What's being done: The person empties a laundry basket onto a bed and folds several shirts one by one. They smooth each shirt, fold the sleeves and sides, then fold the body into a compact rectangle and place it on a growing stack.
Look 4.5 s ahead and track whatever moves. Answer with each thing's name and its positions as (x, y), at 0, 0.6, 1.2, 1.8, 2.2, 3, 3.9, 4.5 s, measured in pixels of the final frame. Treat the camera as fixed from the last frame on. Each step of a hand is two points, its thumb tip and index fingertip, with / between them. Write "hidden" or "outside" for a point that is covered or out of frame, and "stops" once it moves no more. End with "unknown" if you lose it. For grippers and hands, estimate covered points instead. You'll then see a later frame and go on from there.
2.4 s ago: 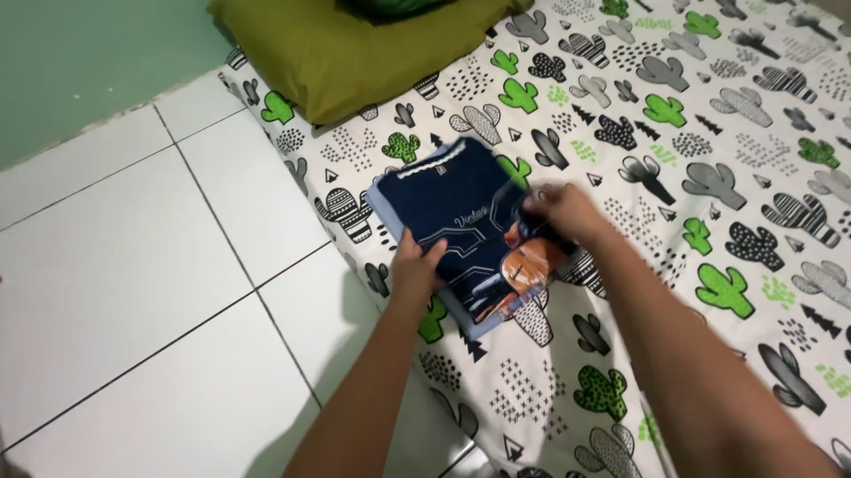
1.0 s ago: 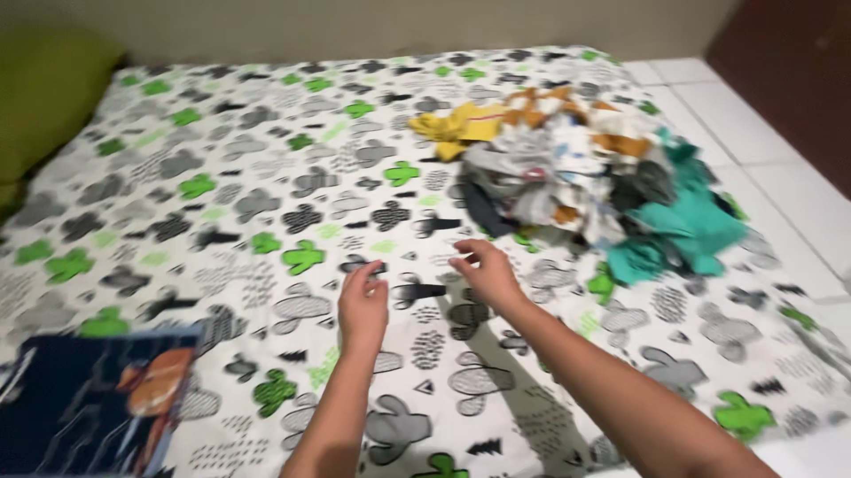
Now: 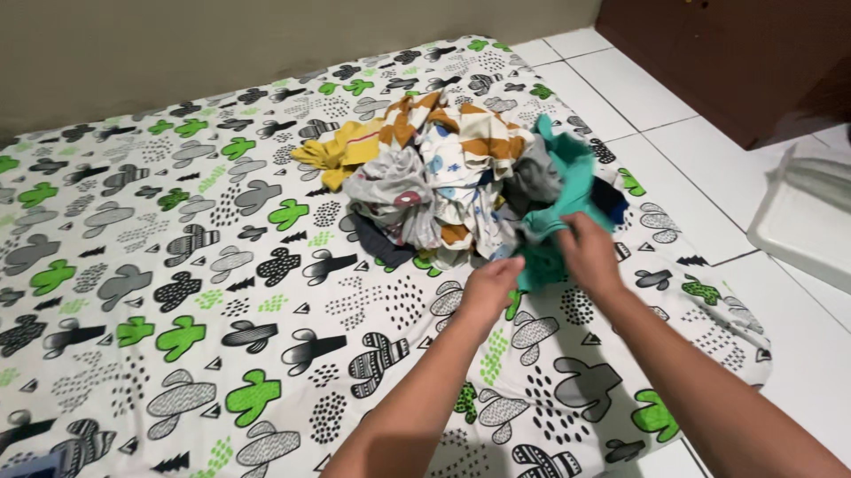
teal T-shirt with bear print: (561, 206) (500, 260) (311, 239) (288, 357) (303, 405) (312, 393) (288, 389) (300, 400)
left hand: (520, 264)/(521, 265) (458, 247)/(467, 235) (166, 212)/(171, 204) (170, 425)/(154, 382) outside (171, 347)/(172, 344) (192, 450)/(165, 429) outside
right hand: (560, 227)/(562, 217) (543, 213)/(541, 216) (482, 166)/(472, 163) (443, 310)/(449, 297) (478, 424)/(483, 387) (381, 268)/(369, 247) (424, 359)/(422, 327) (466, 420)/(441, 390)

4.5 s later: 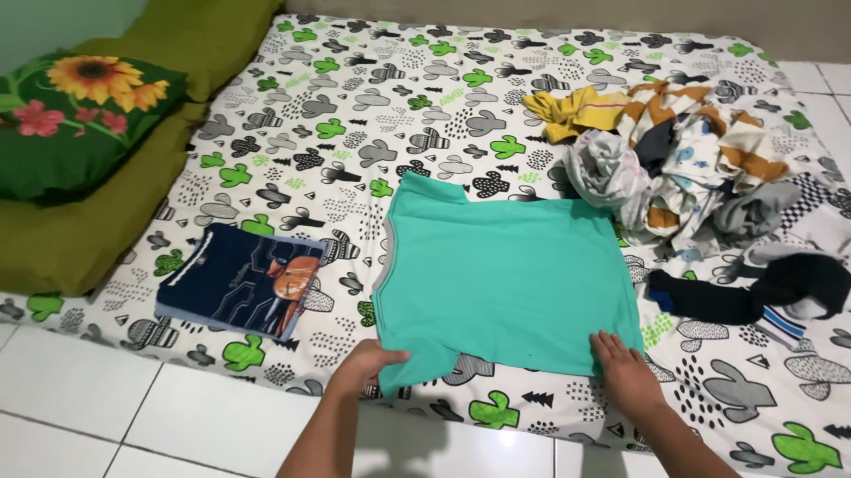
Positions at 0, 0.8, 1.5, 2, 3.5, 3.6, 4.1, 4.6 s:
teal T-shirt with bear print: (503, 285) (501, 250) (501, 265) (500, 288) (496, 293) (497, 298) (490, 291) (495, 297)
left hand: (405, 353)/(402, 350) (384, 281)/(367, 268) (373, 304)/(356, 276) (421, 328)/(409, 291) (365, 283)/(389, 299) (378, 286)/(387, 301) (440, 311)/(440, 284) (395, 262)/(387, 241)
right hand: (610, 367)/(595, 335) (615, 299)/(628, 305) (622, 322)/(640, 320) (586, 344)/(612, 321) (441, 317)/(425, 311) (441, 331)/(425, 326) (446, 322)/(452, 290) (577, 284)/(594, 258)

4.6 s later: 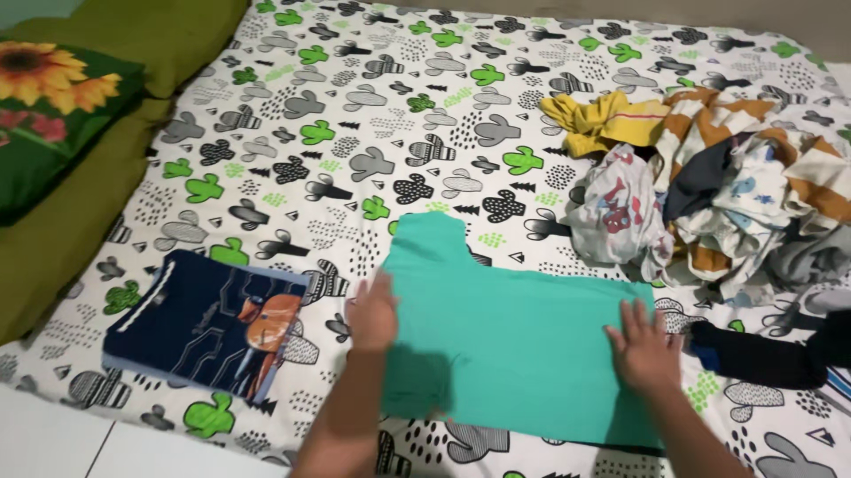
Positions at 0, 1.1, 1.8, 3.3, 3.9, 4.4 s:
teal T-shirt with bear print: (512, 343) (518, 356) (520, 367) (519, 368) (486, 364) (440, 358)
left hand: (398, 299)/(388, 274) (385, 278)/(383, 273) (393, 313)/(383, 300) (529, 352)/(522, 318) (488, 302)/(509, 292) (393, 335)/(392, 319)
right hand: (607, 330)/(625, 299) (668, 327)/(661, 316) (493, 329)/(493, 325) (638, 364)/(685, 372) (572, 302)/(569, 290) (478, 333)/(474, 326)

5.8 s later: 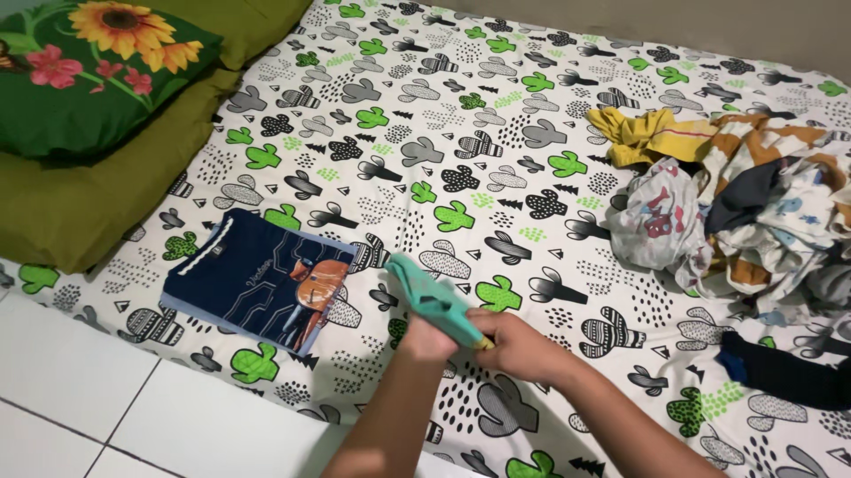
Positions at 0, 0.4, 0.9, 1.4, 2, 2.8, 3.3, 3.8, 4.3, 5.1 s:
teal T-shirt with bear print: (436, 303) (455, 301) (397, 274) (284, 271) (280, 275) (264, 267) stops
mustard and white striped shirt: (745, 266) (745, 266) (745, 266) (745, 266) (745, 266) (745, 266) (745, 266) (812, 221) outside outside
left hand: (423, 287)/(448, 287) (398, 264)/(438, 255) (318, 254)/(318, 234) (213, 270)/(203, 253) (224, 286)/(217, 274) (378, 262)/(373, 238) (587, 266)/(591, 236) (712, 280)/(715, 256) outside outside
right hand: (479, 363)/(454, 343) (490, 266)/(488, 256) (426, 261)/(405, 213) (306, 247)/(277, 198) (336, 254)/(338, 233) (426, 256)/(446, 239) (653, 266)/(676, 255) (754, 263)/(747, 259) outside outside

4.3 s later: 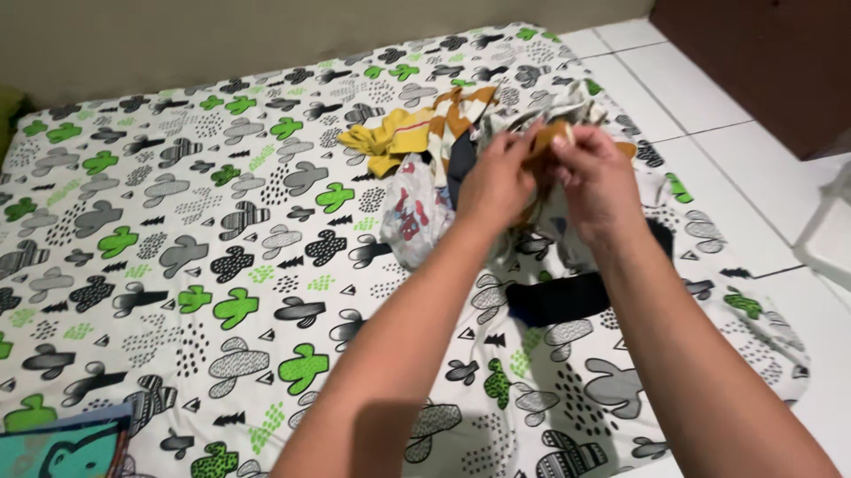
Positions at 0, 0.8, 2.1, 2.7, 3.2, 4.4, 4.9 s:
mustard and white striped shirt: (548, 159) (555, 114) (430, 284) (334, 421) (341, 407) (311, 388) (320, 402)
left hand: (524, 177)/(537, 128) outside (234, 167)/(237, 166) (201, 348)/(210, 343) (182, 338)/(174, 302) outside (203, 457)/(218, 461)
right hand: (558, 135)/(563, 132) (524, 171)/(582, 126) (470, 266)/(453, 245) (368, 359)/(372, 345) (453, 288)/(463, 280) outside/(414, 449) outside/(427, 465)

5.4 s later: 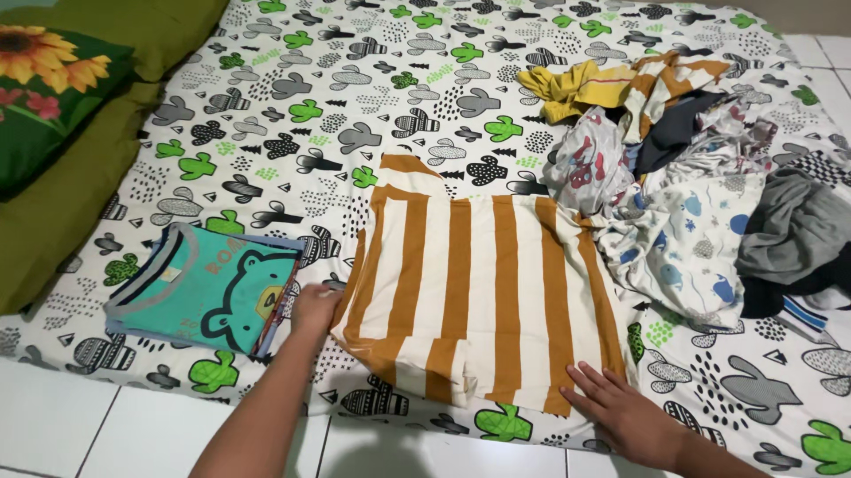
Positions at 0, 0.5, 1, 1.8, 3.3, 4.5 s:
mustard and white striped shirt: (476, 295) (473, 286) (473, 290) (471, 256) (472, 299) (463, 292)
left hand: (339, 295)/(329, 293) (341, 241)/(338, 236) (387, 365)/(389, 359) (359, 278)/(356, 276) (469, 378)/(469, 338) (358, 261)/(357, 252)
right hand: (599, 432)/(562, 384) (595, 408)/(561, 373) (615, 407)/(578, 374) (600, 308)/(612, 313) (496, 380)/(503, 339) (412, 265)/(411, 259)

